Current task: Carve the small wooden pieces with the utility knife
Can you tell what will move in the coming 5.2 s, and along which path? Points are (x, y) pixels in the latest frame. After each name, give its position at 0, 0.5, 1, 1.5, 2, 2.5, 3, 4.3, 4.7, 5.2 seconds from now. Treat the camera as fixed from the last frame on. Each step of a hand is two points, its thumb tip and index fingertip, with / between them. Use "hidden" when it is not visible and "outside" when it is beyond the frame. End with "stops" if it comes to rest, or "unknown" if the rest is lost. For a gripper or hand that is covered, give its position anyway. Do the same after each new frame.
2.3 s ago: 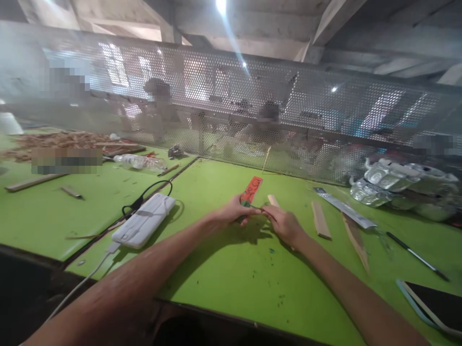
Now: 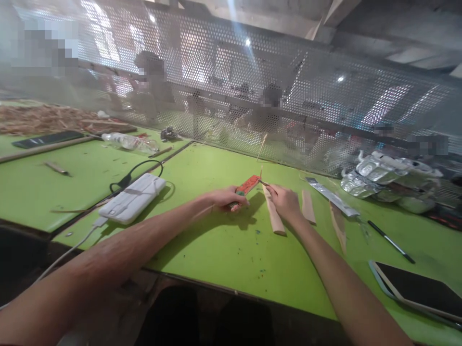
slim utility knife: (266, 185) (264, 183) (264, 184) (252, 195) (266, 186) (264, 185) (252, 194) (266, 186) (277, 185) (279, 183)
left hand: (250, 205)/(246, 198) (250, 205)/(246, 197) (246, 199)/(242, 188) (248, 201)/(247, 192) (251, 210)/(248, 200) (246, 201)/(246, 190) (247, 200)/(247, 191) (250, 208)/(249, 199) (250, 202)/(247, 190) (244, 183)/(247, 185)
right hand: (268, 184)/(265, 187) (266, 185)/(262, 188) (265, 184)/(260, 190) (250, 194)/(245, 197) (266, 186)/(261, 187) (266, 186)/(260, 187) (250, 195)/(246, 196) (262, 185)/(260, 188) (278, 185)/(275, 190) (274, 181)/(272, 188)

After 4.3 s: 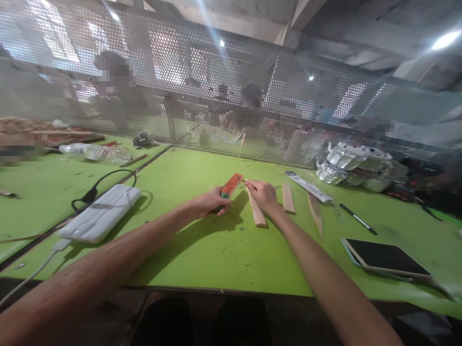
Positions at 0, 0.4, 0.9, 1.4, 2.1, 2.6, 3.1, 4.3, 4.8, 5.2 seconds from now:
wooden piece with red and green face: (229, 188) (224, 179) (226, 179) (222, 173) (238, 193) (229, 182) (235, 191) (231, 185) (228, 184) (230, 187)
slim utility knife: (248, 183) (259, 180) (259, 178) (251, 177) (259, 171) (236, 185) (259, 173) (237, 187) (237, 184) (243, 181)
left hand: (233, 206)/(231, 197) (232, 199)/(228, 189) (225, 182)/(228, 183) (230, 180)/(226, 177) (240, 209)/(241, 205) (231, 196)/(232, 193) (231, 201)/(234, 199) (230, 198)/(231, 199) stops
right hand: (244, 182)/(243, 185) (259, 180)/(257, 186) (255, 177)/(254, 183) (244, 180)/(245, 190) (254, 172)/(249, 178) (238, 187)/(231, 189) (261, 178)/(255, 182) (238, 188)/(235, 191) (239, 185)/(236, 189) (242, 181)/(239, 186)

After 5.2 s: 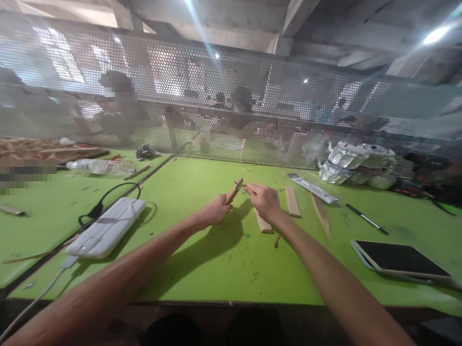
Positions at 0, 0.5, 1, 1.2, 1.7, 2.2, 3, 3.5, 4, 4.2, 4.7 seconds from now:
wooden piece with red and green face: (232, 194) (233, 195) (233, 197) (234, 198) (236, 196) (235, 198) (234, 195) (236, 195) (243, 193) (234, 193) (235, 194)
slim utility knife: (245, 186) (246, 186) (244, 188) (245, 189) (250, 189) (247, 192) (264, 181) (249, 190) (257, 185) (260, 183) (249, 188)
left hand: (231, 205)/(235, 205) (233, 208)/(235, 206) (235, 209)/(235, 207) (234, 210)/(235, 207) (236, 211)/(238, 206) (237, 211)/(238, 206) (235, 210)/(238, 206) (237, 210)/(238, 206) (243, 210)/(245, 206) (238, 208)/(239, 204) (239, 210)/(237, 207)
right hand: (244, 187)/(241, 192) (247, 186)/(243, 190) (244, 189)/(242, 189) (245, 189)/(243, 191) (247, 188)/(244, 192) (250, 194)/(245, 192) (263, 182)/(260, 184) (246, 189)/(242, 191) unknown

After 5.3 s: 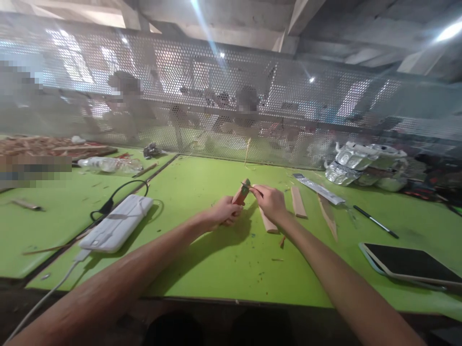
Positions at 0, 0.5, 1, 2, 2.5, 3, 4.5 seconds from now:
wooden piece with red and green face: (240, 195) (242, 192) (241, 194) (244, 195) (243, 196) (257, 202) (241, 193)
slim utility knife: (253, 188) (273, 180) (254, 189) (269, 183) (257, 188) (288, 184) (272, 180)
left hand: (243, 210)/(241, 207) (243, 213)/(245, 207) (242, 210)/(244, 205) (247, 211)/(249, 207) (245, 211)/(246, 207) (253, 216)/(256, 215) (234, 205)/(238, 206)
right hand: (249, 187)/(250, 193) (271, 178)/(270, 187) (251, 186)/(252, 196) (262, 180)/(262, 189) (252, 184)/(252, 194) (274, 177)/(277, 192) (267, 180)/(266, 188)

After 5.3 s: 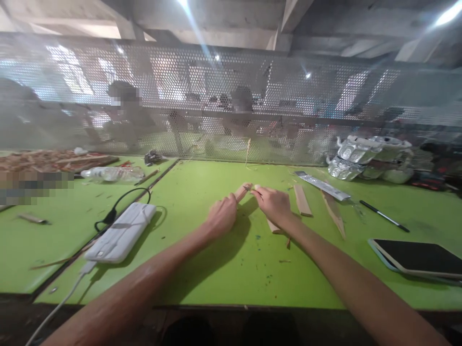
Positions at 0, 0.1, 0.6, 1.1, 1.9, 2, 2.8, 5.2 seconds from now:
slim utility knife: (253, 190) (253, 190) (263, 187) (269, 186) (263, 184) (264, 186) (263, 188) hidden
left hand: (229, 203)/(235, 204) (230, 203)/(236, 203) (230, 206)/(236, 207) (233, 198)/(233, 193) (243, 212)/(241, 208) stops
right hand: (252, 190)/(251, 198) (252, 189)/(251, 198) (268, 180)/(269, 194) (264, 179)/(263, 192) (253, 188)/(253, 191) (253, 188)/(253, 192) (251, 191)/(253, 196) (345, 184)/(344, 183)

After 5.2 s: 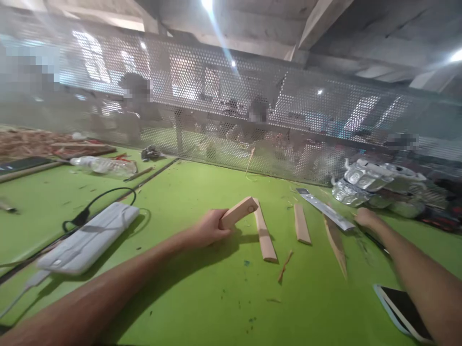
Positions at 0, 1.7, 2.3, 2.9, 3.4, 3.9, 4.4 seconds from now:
wooden piece with red and green face: (238, 213) hidden (233, 204) (239, 214) (232, 205) stops
slim utility knife: hidden hidden (243, 208) (276, 195) (237, 215) (236, 214) (243, 210)
long plain wooden slat: (263, 231) (306, 214) (310, 219) stops
right hand: (348, 210)/(348, 210) (299, 192)/(297, 193) (244, 211)/(233, 209) (278, 202)/(270, 200) (238, 216)/(229, 216) (239, 218)/(230, 215) (245, 211)/(237, 209)

